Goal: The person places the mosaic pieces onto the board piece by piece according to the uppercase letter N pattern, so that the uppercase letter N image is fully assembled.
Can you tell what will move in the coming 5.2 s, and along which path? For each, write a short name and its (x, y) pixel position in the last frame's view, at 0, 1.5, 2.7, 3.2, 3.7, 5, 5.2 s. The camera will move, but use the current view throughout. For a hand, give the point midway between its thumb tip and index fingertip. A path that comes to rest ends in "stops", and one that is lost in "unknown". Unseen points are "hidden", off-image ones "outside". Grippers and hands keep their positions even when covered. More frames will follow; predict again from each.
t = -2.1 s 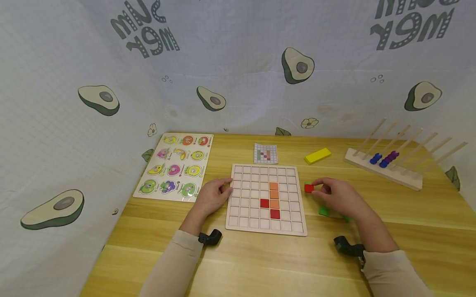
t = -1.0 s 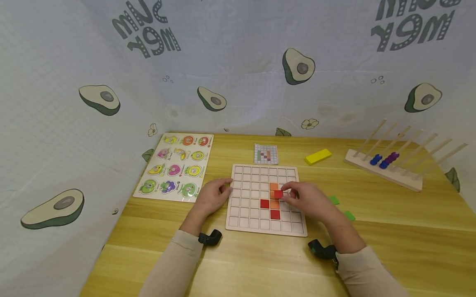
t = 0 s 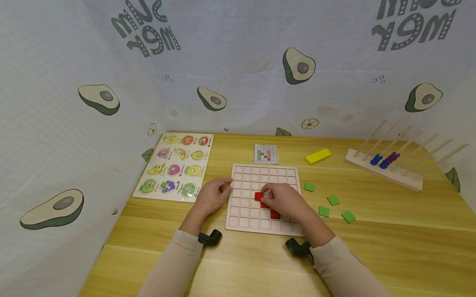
green square mosaic tile: (324, 211) (324, 211) (325, 212) (324, 212) (317, 207) (276, 191) (269, 190)
right hand: (270, 198) (277, 195) (332, 215) (337, 215) (330, 211) (288, 195) (281, 193)

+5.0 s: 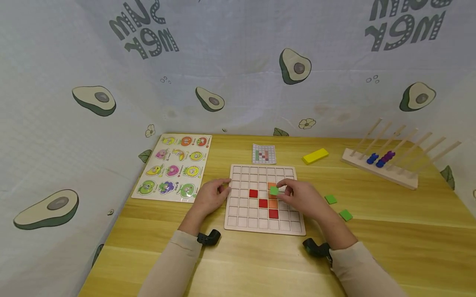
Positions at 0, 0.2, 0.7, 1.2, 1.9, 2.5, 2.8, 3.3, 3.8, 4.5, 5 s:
green square mosaic tile: (274, 191) (268, 189) (253, 185) (246, 184) stops
right hand: (286, 194) (279, 192) (264, 188) (257, 186) (258, 185) (283, 183) (295, 183) (312, 181) (319, 185) (320, 187) (314, 185)

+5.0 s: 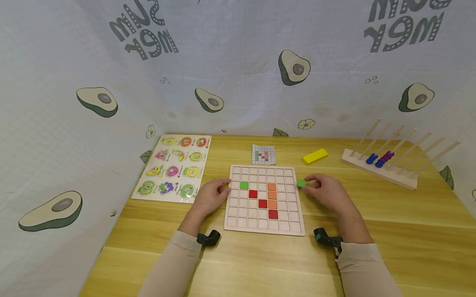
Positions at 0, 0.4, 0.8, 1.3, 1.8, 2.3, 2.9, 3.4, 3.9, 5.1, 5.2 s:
green square mosaic tile: (301, 182) (287, 185) (275, 189) (255, 192) (245, 192) stops
right hand: (313, 185) (300, 187) (286, 192) (266, 195) (255, 195) (254, 196) (266, 193) (286, 191) (316, 195) (340, 203) (341, 203)

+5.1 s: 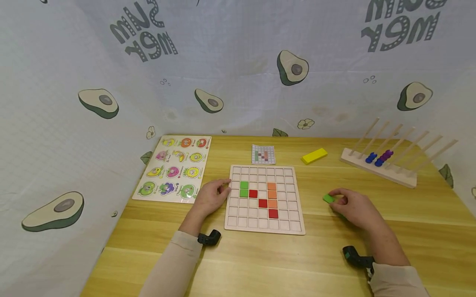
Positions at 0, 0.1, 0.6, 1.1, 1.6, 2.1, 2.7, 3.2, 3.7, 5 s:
green square mosaic tile: (329, 199) (328, 199) (329, 198) (319, 195) (296, 193) (276, 195) (253, 201) (245, 201) stops
right hand: (340, 202) (340, 202) (343, 202) (333, 199) (309, 197) (289, 199) (265, 204) (257, 204) (259, 203) (318, 206)

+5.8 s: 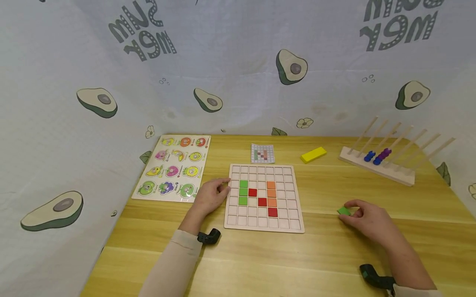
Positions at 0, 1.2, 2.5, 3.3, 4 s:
green square mosaic tile: (344, 211) (339, 209) (285, 204) (255, 209) (243, 210)
right hand: (352, 212) (351, 211) (298, 208) (268, 213) (255, 214)

